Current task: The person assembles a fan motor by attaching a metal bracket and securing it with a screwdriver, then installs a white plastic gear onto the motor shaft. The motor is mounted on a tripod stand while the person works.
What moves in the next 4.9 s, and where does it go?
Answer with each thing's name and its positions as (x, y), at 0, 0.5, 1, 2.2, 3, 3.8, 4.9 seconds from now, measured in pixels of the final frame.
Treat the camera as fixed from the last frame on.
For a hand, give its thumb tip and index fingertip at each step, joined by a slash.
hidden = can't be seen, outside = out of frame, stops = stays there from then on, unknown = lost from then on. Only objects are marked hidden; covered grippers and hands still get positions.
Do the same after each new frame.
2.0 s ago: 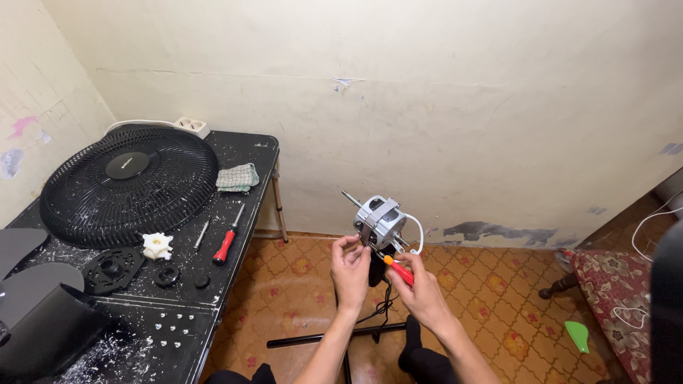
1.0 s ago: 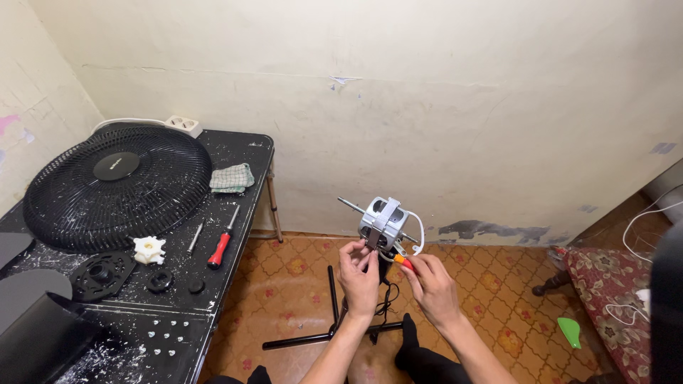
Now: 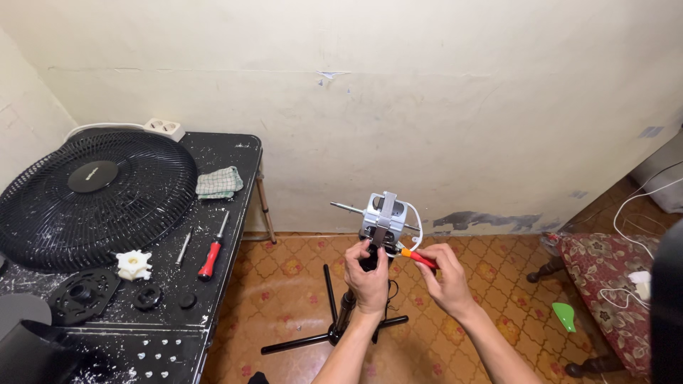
red and orange screwdriver: (417, 257) (422, 252) (418, 248) (409, 259) (414, 262) (414, 260) (402, 257)
right hand: (419, 264)/(421, 253) (437, 263)/(443, 240) (443, 244)/(426, 237) (422, 265)/(420, 268) (410, 266)/(410, 257) (411, 266)/(416, 254) (404, 262)/(404, 251)

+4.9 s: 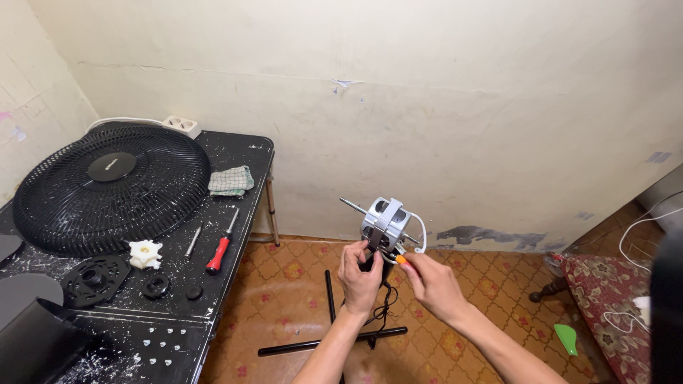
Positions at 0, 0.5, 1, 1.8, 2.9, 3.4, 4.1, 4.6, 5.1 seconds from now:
red and orange screwdriver: (402, 260) (399, 259) (394, 259) (390, 262) (406, 273) (397, 297) (208, 239) (196, 238) (195, 237)
left hand: (377, 252)/(362, 257) (373, 249)/(359, 234) (373, 247)/(363, 236) (368, 248)/(359, 244) (375, 253)/(361, 255) (389, 303)/(387, 285) (214, 249)/(205, 241) (200, 248)/(193, 244) (205, 235)/(197, 233)
right hand: (404, 266)/(405, 255) (398, 268)/(401, 255) (404, 268)/(403, 250) (388, 269)/(396, 262) (400, 274)/(401, 264) (392, 278)/(393, 268) (377, 259)/(380, 220) (374, 248)/(378, 216) (367, 248)/(371, 214)

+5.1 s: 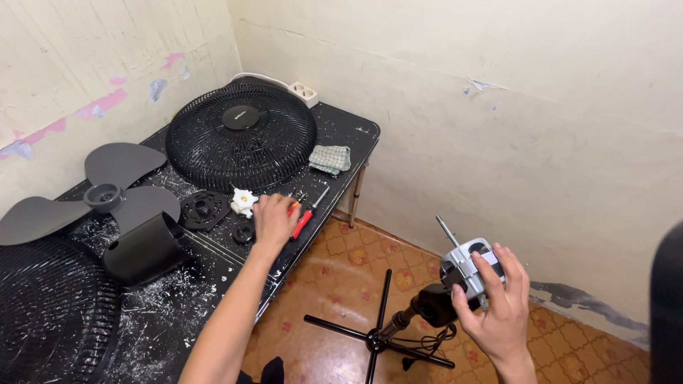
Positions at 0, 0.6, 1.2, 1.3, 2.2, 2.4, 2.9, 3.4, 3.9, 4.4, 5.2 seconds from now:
silver fan motor on black stand: (473, 271) (471, 272) (476, 244) (482, 241) (473, 241) stops
left hand: (301, 207)/(294, 202) (458, 329)/(427, 277) (455, 312)/(447, 267) (450, 310)/(451, 265) (440, 283)/(442, 269) (438, 287)/(445, 277) (452, 279)/(450, 239) (470, 261)/(497, 240) (459, 255)/(491, 238) (457, 264)/(481, 212) (472, 231)/(468, 213)
right hand: (457, 287)/(476, 255) (482, 302)/(487, 247) (480, 270)/(490, 232) (484, 261)/(500, 226) (492, 287)/(490, 286) (446, 304)/(453, 282) (476, 302)/(485, 277) (458, 294)/(459, 280) (505, 274)/(495, 267) (485, 275)/(525, 241) (460, 259)/(484, 221)

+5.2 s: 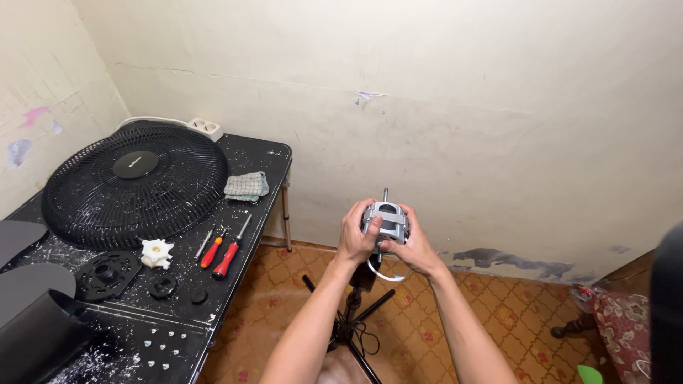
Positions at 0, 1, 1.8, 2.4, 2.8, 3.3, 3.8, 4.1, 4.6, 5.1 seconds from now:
white plastic gearbox with black knob: (156, 253) (156, 253) (156, 253) (156, 253) (156, 253) (156, 253) (160, 230) (228, 215) (360, 236) (391, 252)
left hand: (380, 217)/(375, 203) (356, 216)/(359, 202) (364, 219)/(367, 207) (289, 227)/(290, 218) (158, 268)/(148, 254) (169, 266)/(137, 251) (167, 239)/(149, 230) (230, 226)/(222, 206) (367, 269)/(353, 224) (396, 282)/(382, 233)
right hand: (379, 246)/(392, 207) (372, 242)/(384, 207) (379, 245)/(390, 209) (396, 245)/(395, 206) (395, 239)/(397, 204) (400, 243)/(404, 208) (401, 243)/(404, 209) (405, 241)/(410, 206) (418, 261)/(415, 247) (412, 263)/(410, 234)

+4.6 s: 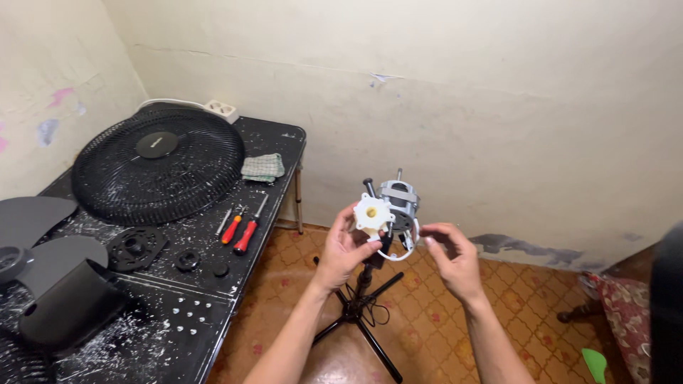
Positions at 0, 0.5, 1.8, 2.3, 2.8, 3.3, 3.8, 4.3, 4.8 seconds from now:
white plastic gearbox with black knob: (372, 214) (403, 231) (420, 256) (431, 262) (437, 265) (410, 270) (394, 268) (401, 279) (385, 286)
left hand: (378, 246)/(365, 203) (406, 259)/(394, 213) (406, 263)/(408, 232) (403, 285)/(411, 248) (408, 282)/(415, 251) (388, 272)/(406, 248) (381, 279)/(386, 246) (400, 301)/(385, 266) (381, 301)/(378, 269)
right hand: (428, 240)/(425, 227) (422, 242)/(420, 214) (446, 263)/(444, 234) (456, 260)/(427, 242) (461, 262)/(433, 246) (417, 299)/(439, 254) (423, 295)/(432, 277) (403, 297)/(402, 287) (385, 308)/(405, 273)

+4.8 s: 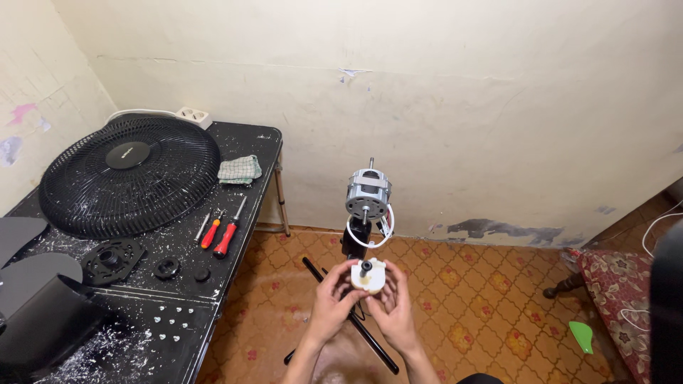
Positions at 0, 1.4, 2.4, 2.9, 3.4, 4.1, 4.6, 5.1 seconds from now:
silver fan motor on black stand: (368, 194) (361, 188) (363, 202) (376, 203) (372, 197) (370, 197) (368, 212) (368, 212)
white plastic gearbox with black knob: (367, 276) (415, 286) (356, 248) (400, 253) (385, 255) (422, 267) (385, 264) (361, 266)
left hand: (364, 291)/(358, 260) (373, 239)/(355, 216) (367, 206)/(362, 181) (384, 209)/(372, 177) (383, 206)/(363, 166) (375, 203)/(358, 164) (381, 276)/(364, 245) (357, 280)/(358, 249)
right hand: (369, 298)/(386, 262) (414, 305)/(425, 274) (362, 263)/(368, 233) (407, 266)/(411, 237) (386, 273)/(399, 238) (424, 284)/(426, 253) (386, 285)/(398, 247) (402, 263)/(397, 243)

